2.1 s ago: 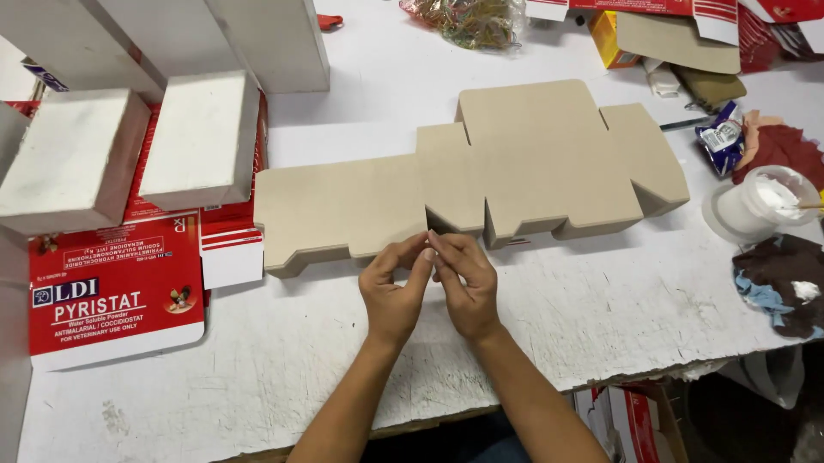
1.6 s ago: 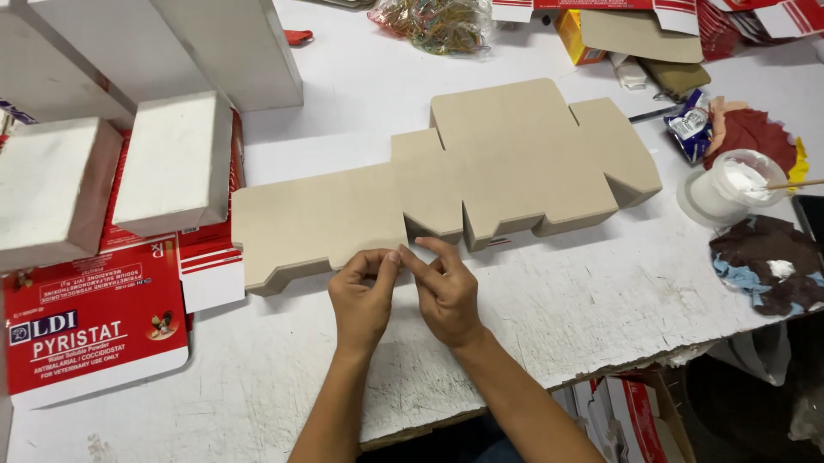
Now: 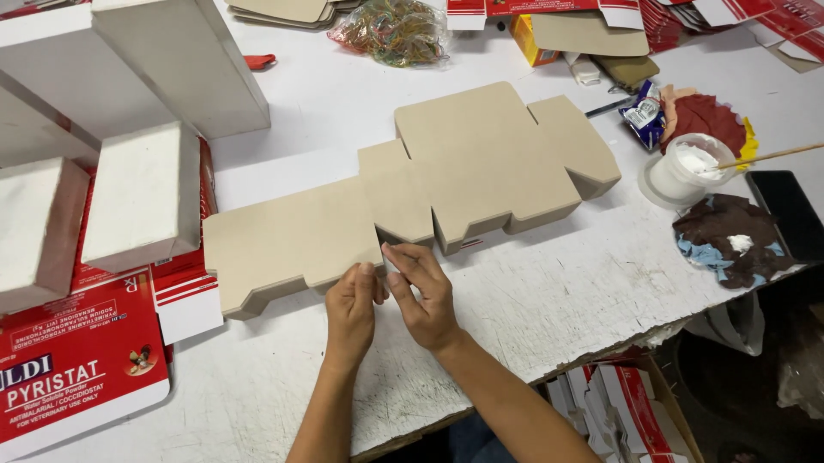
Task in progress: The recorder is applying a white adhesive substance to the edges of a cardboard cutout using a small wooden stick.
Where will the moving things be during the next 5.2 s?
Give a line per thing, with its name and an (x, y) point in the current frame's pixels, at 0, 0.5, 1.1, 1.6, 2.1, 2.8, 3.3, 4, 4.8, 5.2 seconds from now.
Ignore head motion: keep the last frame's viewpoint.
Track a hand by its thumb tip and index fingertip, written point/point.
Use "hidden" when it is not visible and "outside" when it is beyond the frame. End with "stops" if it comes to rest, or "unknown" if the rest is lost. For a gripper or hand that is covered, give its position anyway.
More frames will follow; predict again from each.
left hand: (363, 265)/(376, 286) (372, 269)/(389, 278) (378, 273)/(384, 270) (382, 274)/(386, 270) (392, 272)/(390, 269) (385, 271)/(381, 279) (386, 269)/(378, 282) (383, 270)/(377, 280) (399, 271)/(391, 258) (396, 272)/(396, 266)
right hand: (392, 274)/(385, 248) (395, 281)/(376, 263) (408, 266)/(379, 275) (409, 264)/(383, 276) (407, 260)/(396, 274) (401, 267)/(390, 273) (387, 277)/(383, 274) (383, 275)/(386, 274) (413, 260)/(403, 271) (417, 254)/(402, 269)

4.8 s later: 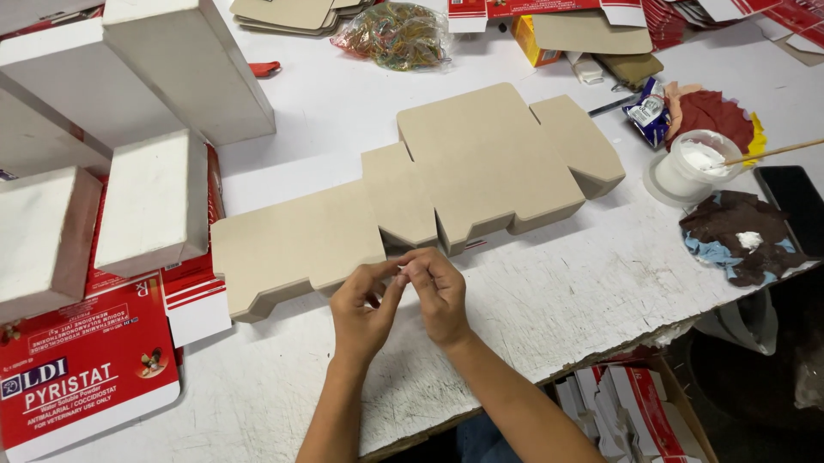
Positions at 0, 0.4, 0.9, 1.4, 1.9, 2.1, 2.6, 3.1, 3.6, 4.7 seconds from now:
left hand: (400, 275)/(393, 262) (397, 276)/(397, 271) (391, 275)/(385, 270) (387, 274)/(380, 279) (379, 272)/(372, 280) (372, 275)/(373, 283) (394, 280)/(391, 276) (392, 278)/(391, 268) (374, 272)/(372, 275) (363, 268)/(365, 264)
right hand: (414, 264)/(404, 275) (418, 258)/(403, 273) (393, 273)/(391, 275) (389, 276)/(391, 274) (397, 270)/(399, 273) (411, 260)/(404, 271) (431, 250)/(425, 265) (407, 269)/(401, 273) (389, 281)/(378, 278) (394, 277)/(395, 281)

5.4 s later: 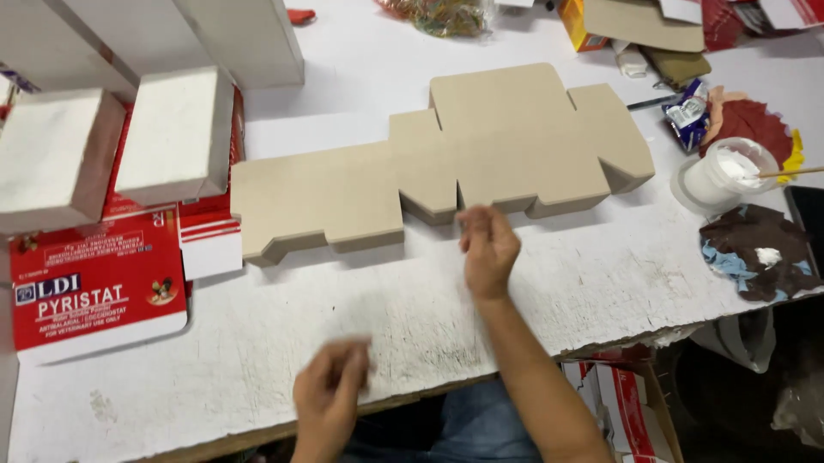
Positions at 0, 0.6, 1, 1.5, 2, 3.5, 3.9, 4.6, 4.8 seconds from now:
red and white carton blank with beige back: (466, 157) (467, 178) (400, 366) (449, 357) (450, 356) (435, 313) (435, 315) (448, 311) (448, 310)
stack of beige carton blanks: (456, 168) (456, 168) (456, 168) (456, 168) (450, 180) (439, 157) stops
left hand: (362, 359)/(368, 347) (301, 396)/(316, 411) (277, 395)/(304, 352) (374, 410)/(361, 373) (242, 278)/(243, 265) (377, 380)/(343, 329) (378, 387)/(347, 333) (412, 389)/(390, 315) (434, 398)/(403, 312)
right hand: (472, 211)/(458, 220) (503, 231)/(482, 210) (454, 424)/(446, 388) (526, 320)/(533, 273) (604, 210)/(590, 210) (515, 303)/(526, 258) (514, 303)/(525, 259) (646, 228)/(674, 206) (681, 206)/(709, 191)

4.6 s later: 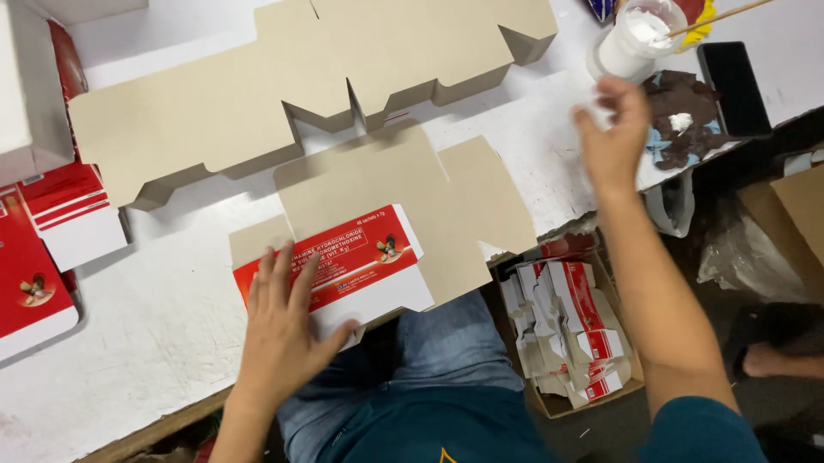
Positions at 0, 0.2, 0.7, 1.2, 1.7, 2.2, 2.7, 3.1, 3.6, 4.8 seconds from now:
red and white carton blank with beige back: (380, 238) (381, 237) (381, 239) (378, 236) (379, 235) (380, 247) (381, 256) (376, 251) stops
plastic cup of white glue: (637, 41) (638, 36) (597, 84) (592, 111) stops
thin wooden stick: (718, 17) (718, 17) (718, 17) (718, 17) (654, 32) (639, 42) stops
left hand: (348, 323)/(309, 253) (374, 326)/(324, 246) (373, 323)/(324, 248) (372, 322)/(324, 248) (373, 325)/(325, 250) (364, 345)/(331, 261) (358, 370)/(323, 290) (346, 375)/(303, 302) (343, 379)/(310, 311) (344, 378)/(312, 314)
right hand: (571, 115)/(596, 85) (605, 87)/(631, 65) (581, 132)/(578, 128) (658, 104)/(662, 95) (654, 29)/(652, 32) (568, 144)/(599, 108) (565, 142)/(596, 118) (611, 140)/(607, 128) (430, 248)/(413, 229) (472, 279)/(442, 261)

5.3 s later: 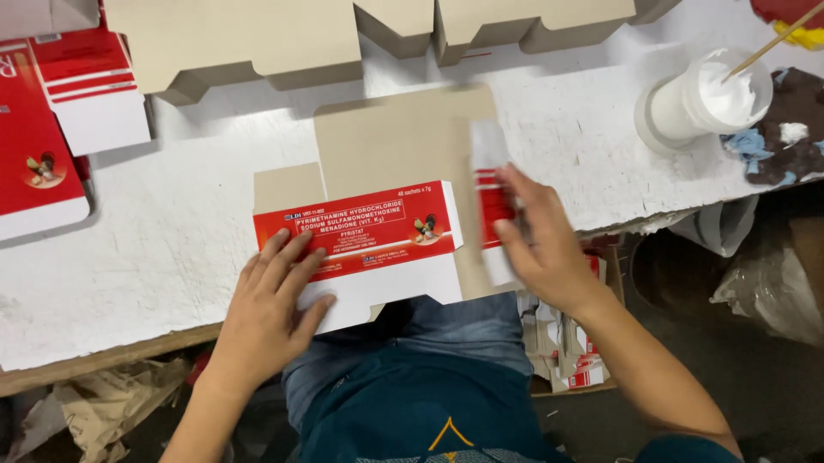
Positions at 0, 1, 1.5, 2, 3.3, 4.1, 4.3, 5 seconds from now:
red and white carton blank with beige back: (393, 212) (381, 200) (383, 219) (380, 226) (383, 235) (310, 321) (407, 299) (407, 299)
red and white carton blank with beige back: (406, 10) (406, 10) (406, 10) outside outside (382, 208) (377, 206) (420, 212)
left hand: (337, 314)/(321, 253) (349, 283)/(311, 238) (470, 261)/(453, 206) (469, 259)/(452, 202) (467, 261)/(449, 206) (424, 261)/(422, 240) (278, 286)/(282, 251) (327, 292)/(296, 244)
right hand: (506, 231)/(516, 171) (474, 229)/(488, 174) (472, 129)/(469, 52) (471, 34)/outside (534, 19)/outside (454, 232)/(459, 178) (444, 237)/(458, 178) (450, 241)/(482, 160)

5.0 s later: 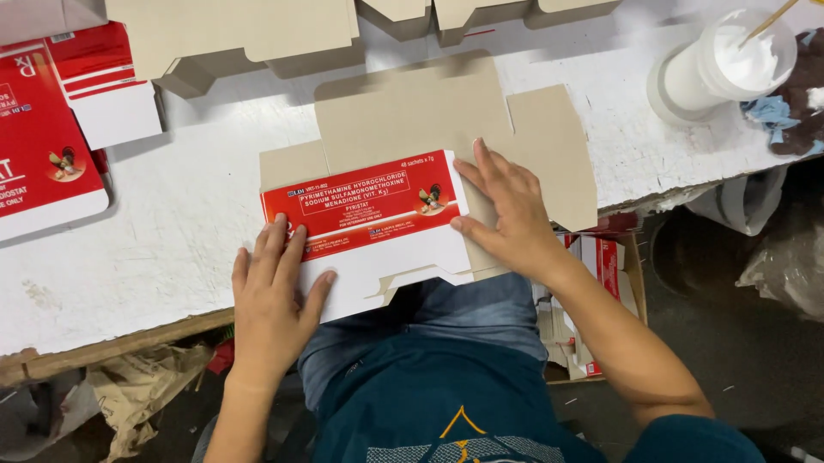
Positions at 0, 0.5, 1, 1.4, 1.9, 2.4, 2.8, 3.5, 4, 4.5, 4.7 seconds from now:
red and white carton blank with beige back: (418, 193) (417, 192) (413, 189) (419, 191) (414, 191) (412, 194) (414, 195) (416, 192) (391, 192) stops
left hand: (330, 277)/(299, 230) (332, 283)/(297, 230) (368, 322)/(336, 217) (373, 309)/(354, 237) (371, 310)/(351, 240) (376, 313)/(358, 242) (374, 314)/(358, 246) (376, 314)/(358, 245) (353, 287)/(308, 222) (355, 290)/(312, 228) (354, 290)/(312, 229)
right hand: (452, 224)/(481, 139) (452, 230)/(477, 140) (591, 150)/(650, 79) (660, 105)/(711, 63) (670, 105)/(716, 61) (537, 183)/(524, 165) (470, 187)/(457, 177) (499, 241)/(472, 227) (527, 211)/(535, 144) (479, 212)/(488, 152) (478, 214)/(485, 154)

